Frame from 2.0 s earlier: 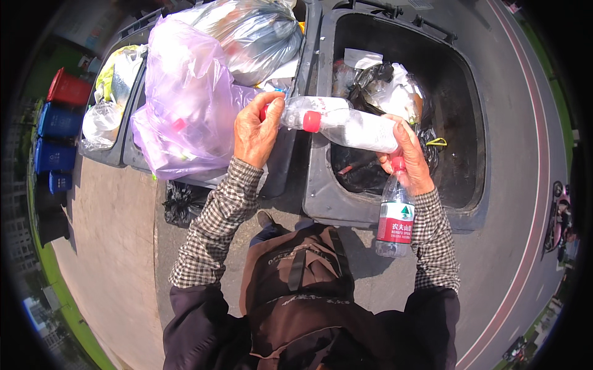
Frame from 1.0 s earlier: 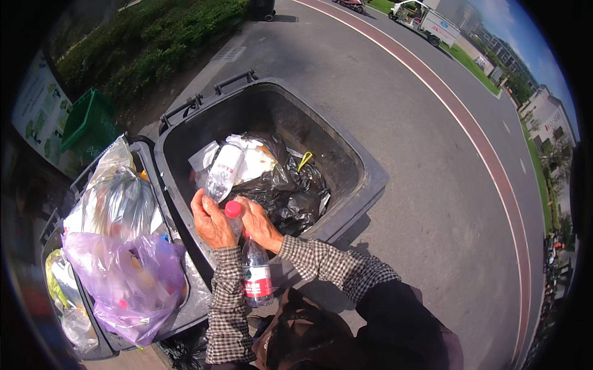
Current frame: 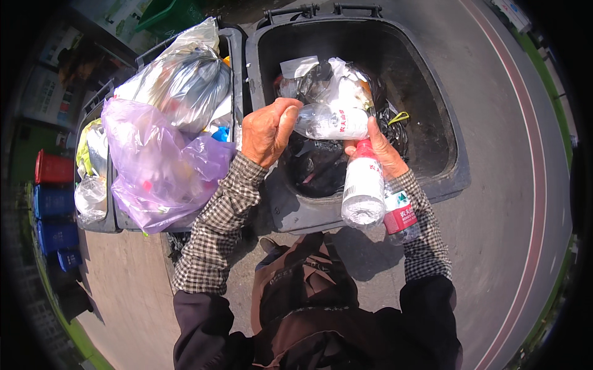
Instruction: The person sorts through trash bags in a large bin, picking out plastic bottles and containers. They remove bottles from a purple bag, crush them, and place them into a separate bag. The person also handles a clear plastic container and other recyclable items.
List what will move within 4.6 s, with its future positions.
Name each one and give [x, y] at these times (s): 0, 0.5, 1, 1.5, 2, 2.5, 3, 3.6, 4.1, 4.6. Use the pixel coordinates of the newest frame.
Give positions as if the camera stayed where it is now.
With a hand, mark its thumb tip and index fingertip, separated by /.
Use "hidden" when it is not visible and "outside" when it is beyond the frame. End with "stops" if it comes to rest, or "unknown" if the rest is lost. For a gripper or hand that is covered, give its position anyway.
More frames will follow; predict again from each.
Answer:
small bottle with red and white label: [399, 211] [405, 193] [411, 180] [428, 171] [413, 195] [399, 210] [377, 200] [362, 164] [334, 149] [279, 130]
small clear bottle with white label: [363, 188] [362, 176] [364, 163] [378, 155] [384, 177] [380, 169] [352, 150] [317, 151] [276, 132] [187, 132]
small clear bottle with white label: [332, 122] [348, 118] [354, 100] [360, 95] [347, 117] [328, 130] [304, 114] [277, 73] [213, 95] [184, 94]
left hand: [293, 109]/[296, 105] [306, 106]/[305, 128] [295, 100]/[313, 112] [326, 135]/[322, 136] [303, 130]/[313, 138] [290, 142]/[290, 132] [274, 146]/[268, 139] [256, 130]/[252, 126] [221, 160]/[212, 161] [219, 153]/[214, 148]
right hand: [372, 119]/[342, 127] [367, 129]/[370, 94] [370, 114]/[372, 80] [374, 109]/[372, 71] [385, 111]/[371, 91] [367, 114]/[346, 127] [336, 103]/[317, 110] [298, 103]/[289, 114] [240, 118]/[229, 136] [204, 112]/[199, 130]

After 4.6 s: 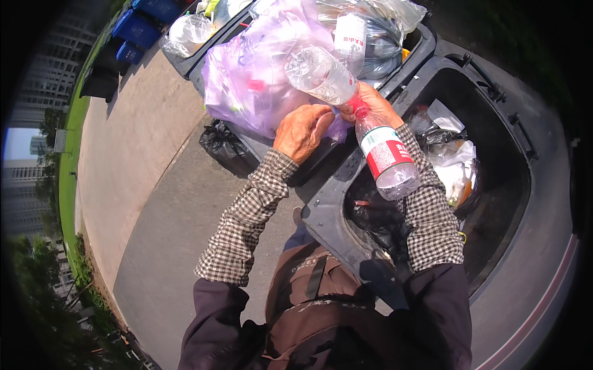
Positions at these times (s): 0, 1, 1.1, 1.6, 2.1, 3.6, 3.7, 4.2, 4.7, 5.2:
small bottle with red and white label: [385, 155] [366, 138] [366, 137] [375, 133] [461, 242] [446, 256] [448, 252] [467, 246] [488, 243] [494, 250]
small clear bottle with white label: [321, 74] [316, 61] [316, 61] [324, 48] [442, 185] [453, 202] [448, 199] [454, 207] [460, 212] [460, 223]
small clear bottle with white label: [349, 44] [358, 33] [359, 33] [366, 28] [466, 117] [496, 181] [500, 175] [518, 168] [481, 165] [474, 183]
small clear bottle with white label: hidden [301, 97] [303, 96] [317, 113] [410, 160] [442, 170] [445, 169] [462, 167] [445, 167] [442, 169]
purple plastic trash bag: [264, 74] [262, 75] [263, 74] [265, 71] [283, 78] stops
left hand: [328, 118]/[328, 109] [305, 115]/[287, 102] [305, 115]/[288, 101] [303, 138]/[296, 102] [386, 168]/[411, 146] [436, 155]/[434, 152] [433, 153]/[430, 152] [432, 145]/[418, 158] [427, 157]/[427, 164] [429, 143]/[434, 159]
right hand: [350, 76]/[332, 83] [346, 60]/[338, 65] [346, 59]/[337, 64] [350, 55]/[335, 55] [451, 149]/[433, 143] [470, 191]/[465, 180] [473, 188]/[470, 177] [487, 182]/[490, 168] [490, 183]/[493, 159] [489, 184]/[490, 157]

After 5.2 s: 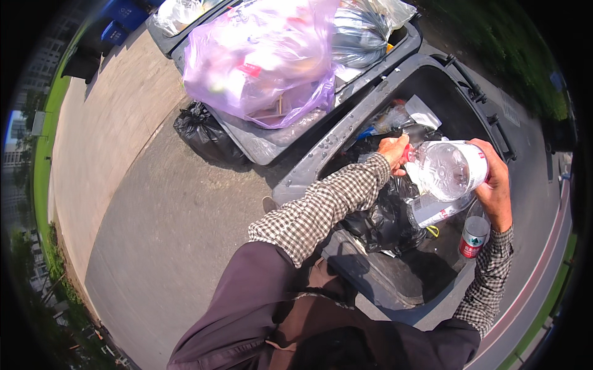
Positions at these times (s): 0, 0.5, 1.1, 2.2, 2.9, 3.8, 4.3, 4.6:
small bottle with red and white label: [473, 235] [477, 241] [454, 244] [212, 263] [132, 164] [117, 98] [143, 56] [165, 39]
small clear bottle with white label: [437, 208] [444, 210] [444, 193] [204, 208] [129, 147] [128, 79] [164, 36] [188, 22]
small clear bottle with white label: [451, 169] [445, 171] [497, 148] [194, 102] [134, 109] [141, 62] [178, 27] [199, 15]
small clear bottle with white label: [418, 157] [465, 169] [526, 189] [96, 192] [52, 131] [90, 46] outside outside
left hand: [405, 134]/[408, 149] [405, 146]/[402, 145] [414, 127]/[414, 141] [133, 183]/[137, 176] [99, 154]/[100, 148] [109, 75]/[112, 70] [146, 24]/[149, 22] [160, 15]/[164, 13]
right hand: [466, 170]/[468, 145] [473, 177]/[472, 151] [477, 172]/[478, 160] [188, 156]/[200, 142] [129, 133]/[131, 134] [132, 73]/[132, 74] [167, 34]/[166, 38] [190, 20]/[187, 24]

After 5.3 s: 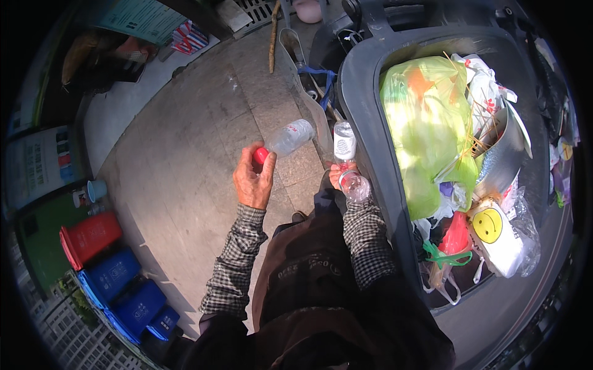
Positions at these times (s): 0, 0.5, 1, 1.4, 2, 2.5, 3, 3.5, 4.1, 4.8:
small bottle with red and white label: [333, 220] [316, 202] [308, 172] [306, 188] [297, 164] [294, 145] hidden hidden hidden hidden
small clear bottle with white label: [344, 143] [329, 162] [338, 156] [346, 151] [329, 131] hidden hidden hidden hidden hidden
small clear bottle with white label: [288, 140] [311, 51] [315, 50] [288, 47] [272, 17] [272, 17] hidden hidden hidden hidden
left hand: [272, 156]/[260, 145] [290, 67]/[289, 56] [300, 54]/[301, 44] [295, 72]/[296, 66] [285, 95]/[287, 87] [281, 140]/[290, 120] [309, 146]/[324, 131] [288, 158]/[294, 146] [311, 249]/[307, 243] [483, 258]/[485, 251]
right hand: [343, 152]/[330, 157] [357, 171]/[348, 172] [348, 177]/[342, 174] [355, 177]/[345, 175] [335, 135]/[341, 142] [339, 146]/[340, 147] [322, 154]/[314, 147] [347, 271]/[343, 261] [432, 296]/[430, 289] [489, 266]/[487, 263]

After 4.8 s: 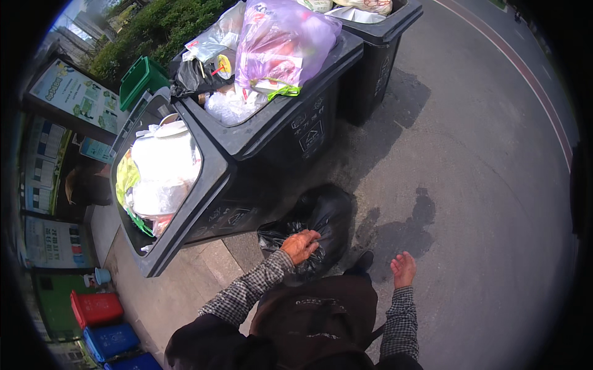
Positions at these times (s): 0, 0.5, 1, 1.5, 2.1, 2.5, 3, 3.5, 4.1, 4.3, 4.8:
purple plastic trash bag: [283, 46] [297, 36] [275, 38] [268, 54] [275, 56] [277, 60] [283, 59] stops
clear silvery trash bag: [219, 37] [219, 37] [219, 37] [219, 37] [219, 37] [219, 37] [219, 37] [239, 58] [246, 72] [254, 76] [260, 93]
left hand: [316, 247]/[317, 237] [295, 70]/[287, 43] [272, 91]/[265, 78] [263, 74]/[252, 62] [258, 63]/[243, 58] [263, 57]/[252, 56] [290, 58]/[279, 54] [259, 39]/[247, 31] [246, 74]/[239, 71] stops
right hand: [409, 254]/[405, 253] [413, 149]/[406, 149] [310, 43]/[303, 17] [289, 83]/[269, 70] [308, 68]/[288, 50] [302, 68]/[292, 58] [303, 45]/[295, 42] [263, 50]/[254, 45] [255, 32]/[250, 35] [230, 24]/[222, 21] [237, 39]/[225, 37]

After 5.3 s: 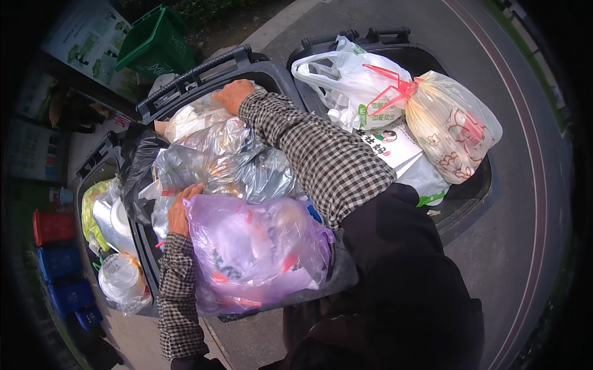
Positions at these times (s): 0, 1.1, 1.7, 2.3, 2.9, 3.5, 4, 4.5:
clear silvery trash bag: [222, 165] [233, 104] stops
cream bag with red drawstring: [451, 125] [451, 135] [455, 130] [454, 156] [295, 182] [321, 169] [309, 175] [303, 179]
large clear bottle with red label: hidden hidden [418, 117] [469, 107] [244, 144] [231, 185] [163, 281] [107, 254]
left hand: [202, 200]/[200, 182] [163, 127]/[157, 114] [409, 103]/[404, 109] [489, 93]/[462, 74] [170, 138]/[181, 144] [133, 201]/[144, 198] [163, 337]/[168, 322] [117, 292]/[119, 293]
right hand: [227, 99]/[221, 95] [424, 135]/[435, 110] [427, 149]/[449, 121] [454, 130]/[484, 100] [304, 152]/[308, 106] [315, 145]/[314, 111] [318, 147]/[304, 131] [322, 196]/[303, 163]

